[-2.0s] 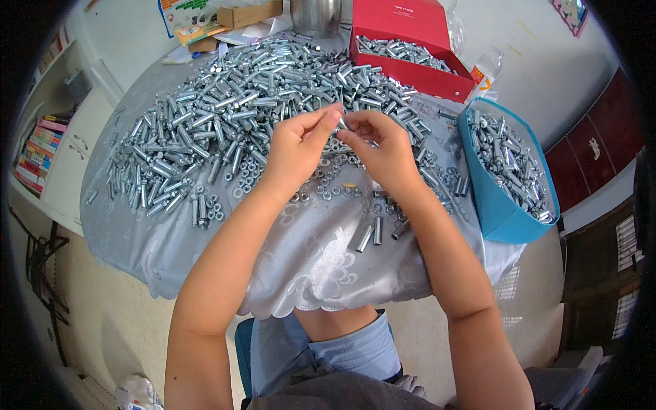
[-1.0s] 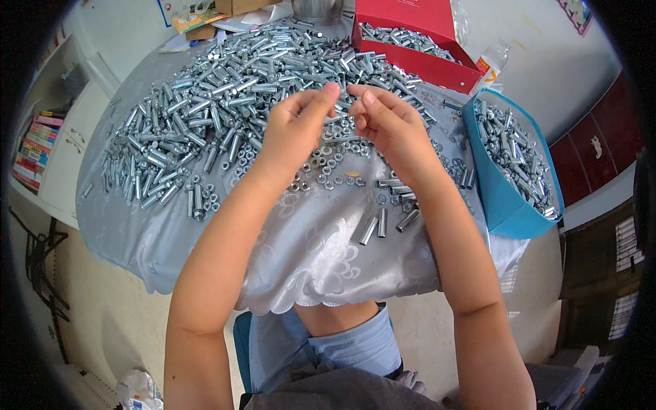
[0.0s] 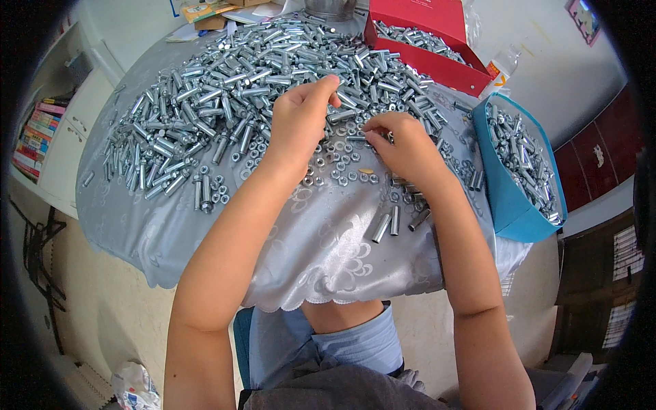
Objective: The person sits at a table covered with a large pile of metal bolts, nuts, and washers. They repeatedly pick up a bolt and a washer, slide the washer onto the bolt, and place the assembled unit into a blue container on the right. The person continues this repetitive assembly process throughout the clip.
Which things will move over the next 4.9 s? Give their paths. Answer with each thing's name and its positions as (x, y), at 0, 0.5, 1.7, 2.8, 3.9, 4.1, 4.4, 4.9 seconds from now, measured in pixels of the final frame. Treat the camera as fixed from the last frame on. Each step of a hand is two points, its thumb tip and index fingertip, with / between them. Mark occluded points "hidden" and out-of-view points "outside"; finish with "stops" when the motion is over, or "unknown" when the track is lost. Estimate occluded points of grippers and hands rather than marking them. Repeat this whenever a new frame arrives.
silver sleeve anchor bolt: hidden hidden hidden hidden (355, 110) (352, 115) (344, 109) (332, 101)
left hand: (335, 79)/(333, 105) (338, 78)/(334, 104) (332, 76)/(333, 102) (337, 79)/(338, 106) (356, 89)/(352, 126) (360, 90)/(354, 130) (365, 95)/(348, 131) (337, 86)/(339, 104)
right hand: (373, 136)/(373, 132) (396, 123)/(399, 119) (359, 133)/(357, 126) (354, 133)/(357, 124) (370, 108)/(368, 100) (369, 113)/(363, 103) (365, 117)/(363, 100) (362, 139)/(360, 128)

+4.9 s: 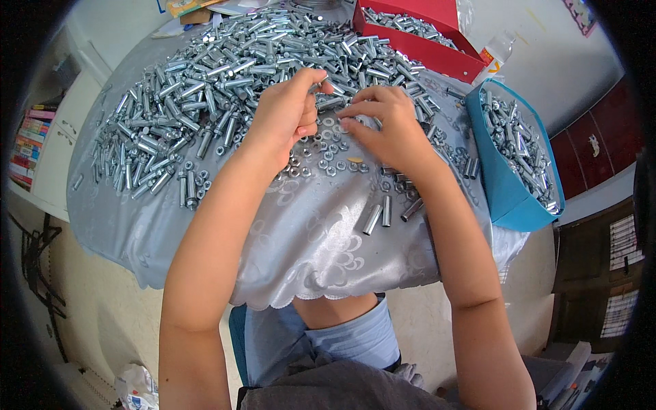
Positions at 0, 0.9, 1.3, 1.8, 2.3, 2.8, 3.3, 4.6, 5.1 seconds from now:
silver sleeve anchor bolt: (317, 88) (333, 99) (332, 102) (340, 107) (330, 91) (332, 101) (336, 105) (344, 105) (357, 156)
silver hex nut: hidden (351, 91) (349, 98) (354, 107) (340, 91) (344, 101) (348, 105) (349, 103) (367, 158)
left hand: (321, 72)/(324, 92) (338, 85)/(334, 105) (338, 83)/(331, 108) (343, 71)/(339, 106) (328, 66)/(319, 98) (336, 71)/(334, 98) (341, 76)/(329, 104) (347, 77)/(346, 104) (364, 134)/(354, 145)
right hand: (350, 127)/(348, 116) (359, 90)/(356, 90) (359, 91)/(349, 96) (363, 97)/(344, 100) (347, 101)/(344, 86) (346, 111)/(350, 97) (349, 119)/(358, 105) (350, 104)/(360, 141) (409, 61)/(384, 90)

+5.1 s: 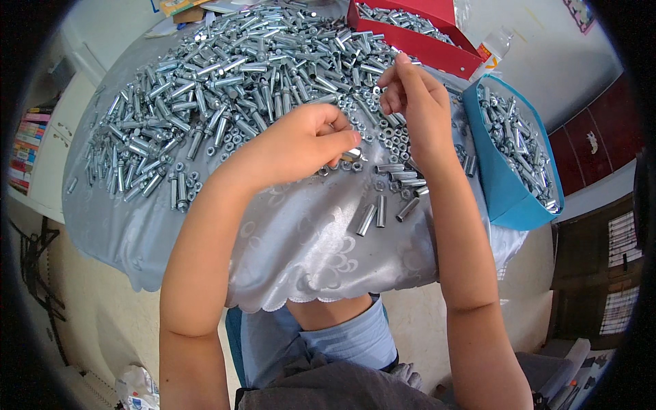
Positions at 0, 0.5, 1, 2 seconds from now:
left hand: (356, 132)/(346, 144) (297, 68)/(274, 39) (323, 128)/(330, 112) (314, 103)/(307, 80)
right hand: (403, 55)/(377, 86) (390, 59)/(374, 89) (399, 77)/(400, 84) (383, 98)/(385, 93)

